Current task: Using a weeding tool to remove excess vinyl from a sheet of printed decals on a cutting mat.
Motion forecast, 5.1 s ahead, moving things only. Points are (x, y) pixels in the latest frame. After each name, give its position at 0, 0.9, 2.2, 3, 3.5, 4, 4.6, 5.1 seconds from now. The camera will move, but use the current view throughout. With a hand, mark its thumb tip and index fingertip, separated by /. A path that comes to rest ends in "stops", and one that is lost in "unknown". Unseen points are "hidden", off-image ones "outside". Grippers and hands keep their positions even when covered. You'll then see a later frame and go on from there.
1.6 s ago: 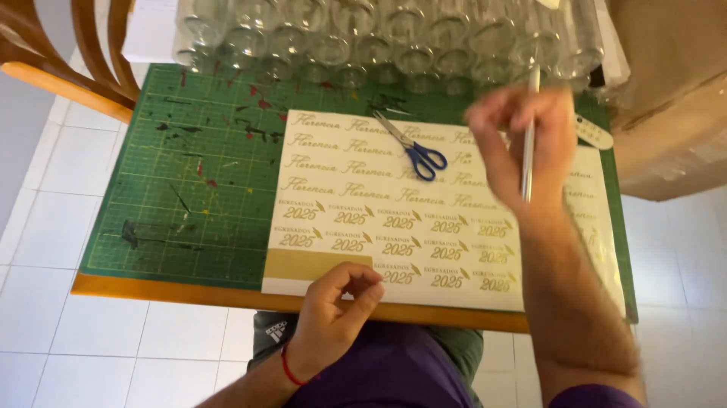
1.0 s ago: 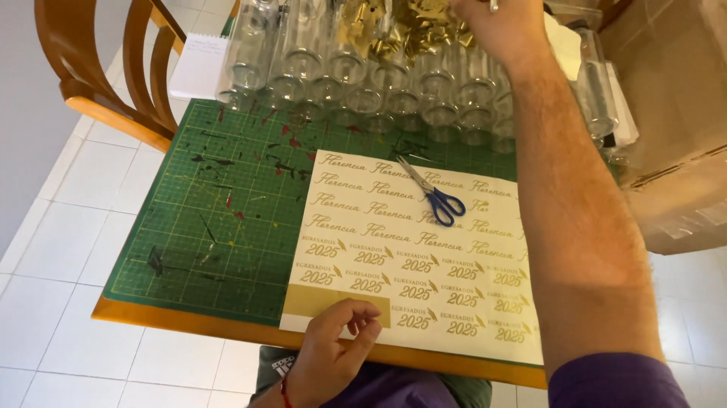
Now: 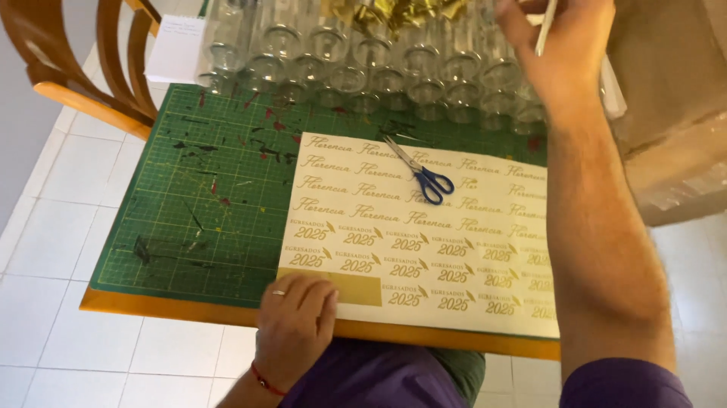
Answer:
silver craft knife: (546, 25) (469, 198) (470, 305) (476, 320) (440, 314) (431, 315) (460, 323) (458, 304)
white sheet with gold decals: (452, 239) (488, 240) (485, 232) stops
blue-handled scissors: (420, 172) (445, 193) (457, 204) stops
left hand: (334, 290)/(335, 290) (382, 304)/(359, 260) (401, 298)/(396, 293) (433, 301)/(428, 286) (436, 304)/(437, 303) (435, 309)/(437, 314) (416, 311)/(418, 332) (428, 315)/(419, 292)
right hand: (505, 20)/(512, 28) (454, 208)/(466, 195) (441, 296)/(451, 293) (444, 306)/(462, 307) (452, 331)/(445, 308) (440, 325)/(429, 317) (445, 328)/(455, 320) (445, 301)/(451, 299)

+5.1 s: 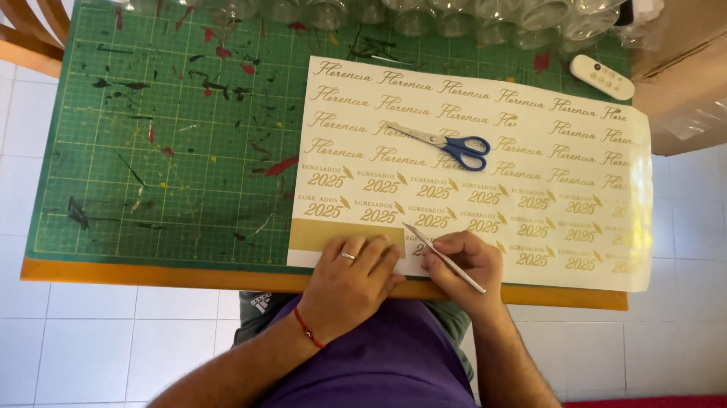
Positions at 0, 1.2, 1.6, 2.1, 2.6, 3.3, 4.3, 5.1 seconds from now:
silver craft knife: (444, 258) (446, 265) (443, 262) (440, 262) (448, 267) (457, 255) (403, 238) (401, 239)
piece of gold excess vinyl: (379, 236) (379, 236) (379, 236) (379, 236) (403, 249) (381, 242) (364, 238) (364, 239)
left hand: (407, 274)/(397, 249) (395, 258)/(390, 224) (394, 257)/(388, 223) (392, 256)/(392, 225) (397, 257)/(390, 236) (400, 276)/(389, 246) (394, 268)/(388, 247) (393, 267)/(388, 249)
right hand: (430, 255)/(437, 252) (419, 257)/(434, 263) (420, 255)/(434, 259) (418, 253)/(432, 260) (423, 257)/(437, 261) (438, 253)/(449, 254) (411, 237)/(402, 234) (410, 240)/(401, 237)

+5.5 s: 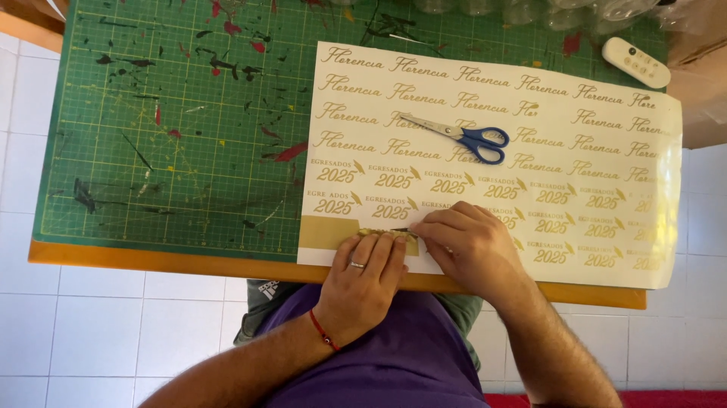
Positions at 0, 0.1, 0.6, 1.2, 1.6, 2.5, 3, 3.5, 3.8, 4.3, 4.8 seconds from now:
silver craft knife: (413, 230) (414, 231) (411, 231) (398, 227) (396, 226) (390, 229) (388, 230) (389, 229) (388, 229) (384, 227) (380, 228)
piece of gold excess vinyl: (389, 237) (389, 237) (388, 238) (385, 235) (383, 234) (379, 234) stops
right hand: (424, 233)/(413, 230) (423, 233)/(414, 229) (425, 231)/(413, 229) (413, 228)/(400, 228) (413, 227)/(397, 227) (408, 227)/(392, 230) (407, 227)/(394, 230) (407, 228)/(394, 230) (408, 229)/(393, 229) (404, 227)/(388, 230) (400, 229)/(384, 228)

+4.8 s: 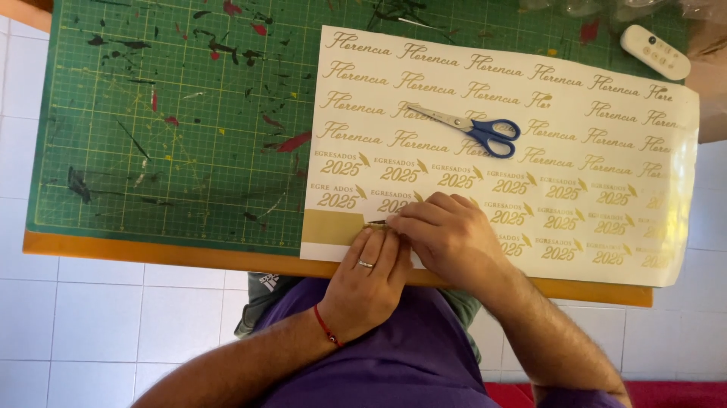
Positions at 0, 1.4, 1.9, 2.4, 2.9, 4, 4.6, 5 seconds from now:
silver craft knife: (386, 222) (391, 224) (391, 222) (395, 222) (413, 224) (400, 225) (400, 223) (391, 223)
right hand: (407, 223)/(390, 222) (415, 222)/(395, 225) (412, 224)/(395, 226) (419, 221)/(400, 224) (431, 225)/(418, 226) (417, 224)/(410, 231) (416, 223)/(411, 229) (408, 220)/(400, 228)

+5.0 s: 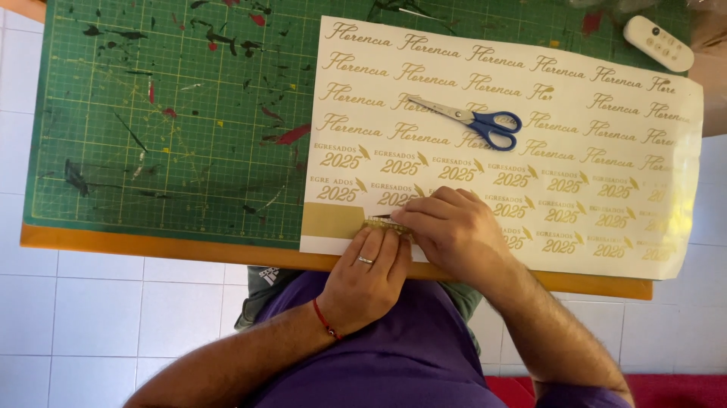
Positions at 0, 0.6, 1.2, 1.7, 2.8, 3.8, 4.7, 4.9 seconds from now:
silver craft knife: (391, 216) (389, 217) (417, 208) (417, 209) (416, 208) (424, 192) (461, 236) (482, 230)
piece of gold excess vinyl: (389, 227) (389, 232) (395, 235) (398, 239) (416, 242) (406, 293) (402, 240) (422, 226)
left hand: (406, 254)/(405, 240) (407, 257)/(406, 244) (404, 255)/(406, 247) (410, 258)/(413, 248) (431, 273)/(437, 258) (416, 308)/(418, 302) (394, 239)/(393, 230) (403, 227)/(418, 202)
right hand: (408, 214)/(400, 221) (405, 214)/(398, 222) (427, 210)/(424, 211) (426, 210)/(425, 214) (423, 207)/(429, 216) (402, 239)/(424, 190) (420, 240)/(421, 218) (439, 233)/(438, 204)

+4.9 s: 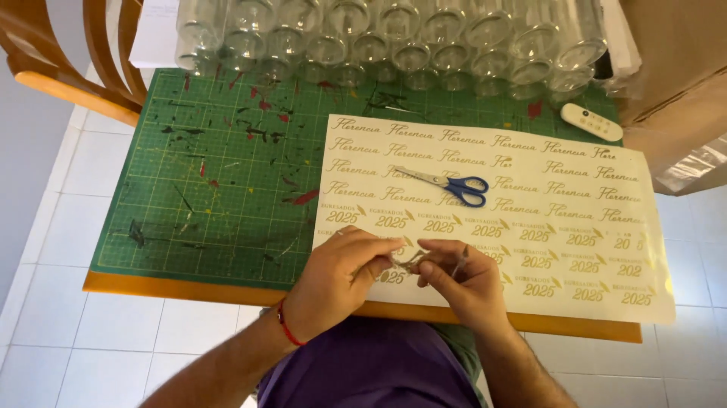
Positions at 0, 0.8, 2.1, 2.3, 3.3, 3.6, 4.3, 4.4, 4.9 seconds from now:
silver craft knife: (457, 266) (454, 281) (439, 262) (423, 262) (412, 269) (406, 277) (436, 267) (435, 268) (429, 270)
left hand: (389, 261)/(399, 240) outside/(403, 3) (393, 302)/(372, 264) (395, 302)/(373, 266) (389, 295)/(373, 266) (389, 294)/(373, 266) (388, 294)/(372, 265) (388, 295)/(373, 265) (389, 295)/(386, 267)
right hand: (422, 270)/(420, 246) (460, 294)/(458, 279) (419, 263)/(416, 263) (401, 259)/(402, 259) (387, 266)/(391, 265) (382, 268)/(387, 269) (410, 262)/(414, 261) (410, 264)/(414, 263) (405, 267)/(411, 265)

